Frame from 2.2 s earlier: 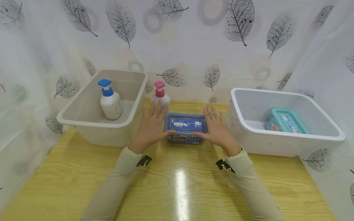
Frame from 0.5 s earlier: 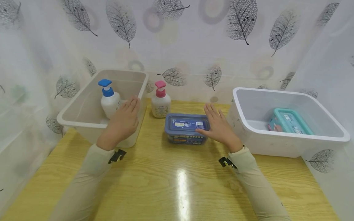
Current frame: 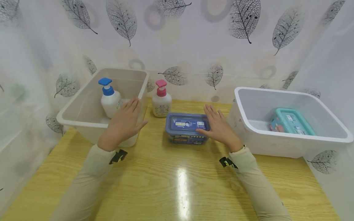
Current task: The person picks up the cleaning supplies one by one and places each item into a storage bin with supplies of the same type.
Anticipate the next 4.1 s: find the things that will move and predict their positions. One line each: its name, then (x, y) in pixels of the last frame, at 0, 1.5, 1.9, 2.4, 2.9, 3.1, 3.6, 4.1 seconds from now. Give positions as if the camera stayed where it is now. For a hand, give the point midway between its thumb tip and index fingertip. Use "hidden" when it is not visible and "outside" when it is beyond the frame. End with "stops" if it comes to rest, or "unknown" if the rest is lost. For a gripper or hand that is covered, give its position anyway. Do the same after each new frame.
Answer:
right hand: (200, 119) (197, 125) (197, 126) (195, 126) (192, 126) stops

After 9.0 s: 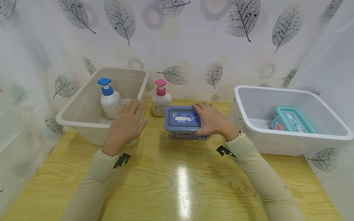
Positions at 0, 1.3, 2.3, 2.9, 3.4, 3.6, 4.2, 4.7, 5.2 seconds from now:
blue lidded plastic box: (188, 122) (191, 124) (199, 121) (200, 121) (200, 122) (200, 123) (202, 120) (206, 111) (214, 97)
right hand: (193, 120) (195, 121) (202, 119) (204, 119) (204, 120) (204, 121) (208, 116) (213, 106) (221, 92)

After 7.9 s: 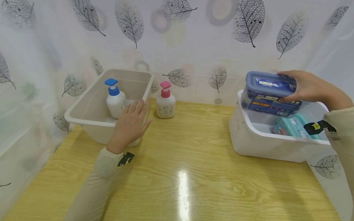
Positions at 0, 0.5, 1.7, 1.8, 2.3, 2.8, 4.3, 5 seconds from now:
blue lidded plastic box: (272, 93) (275, 94) (277, 104) (277, 105) (272, 109) (271, 111) (267, 116) (265, 118)
right hand: (278, 84) (279, 85) (280, 96) (278, 97) (272, 102) (272, 104) (265, 110) (263, 113)

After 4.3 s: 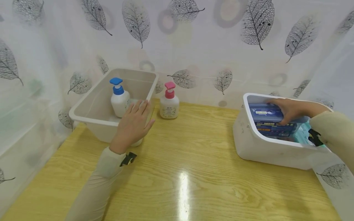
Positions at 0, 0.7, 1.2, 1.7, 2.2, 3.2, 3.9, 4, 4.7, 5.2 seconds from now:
blue lidded plastic box: (273, 120) (271, 122) (269, 125) (269, 128) (269, 129) (273, 129) stops
right hand: (271, 114) (268, 117) (268, 123) (266, 128) (262, 132) (265, 131) (270, 126) (269, 124) (270, 114) (272, 108)

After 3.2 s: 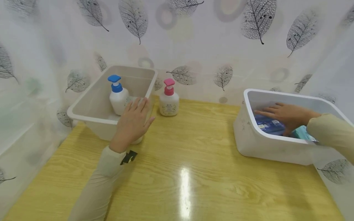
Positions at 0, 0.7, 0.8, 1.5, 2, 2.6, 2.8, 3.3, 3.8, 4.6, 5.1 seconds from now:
right hand: (266, 127) (270, 122) (270, 121) (271, 111) (273, 104) (272, 100) (269, 99) (262, 98) (246, 104) (238, 111) (238, 115)

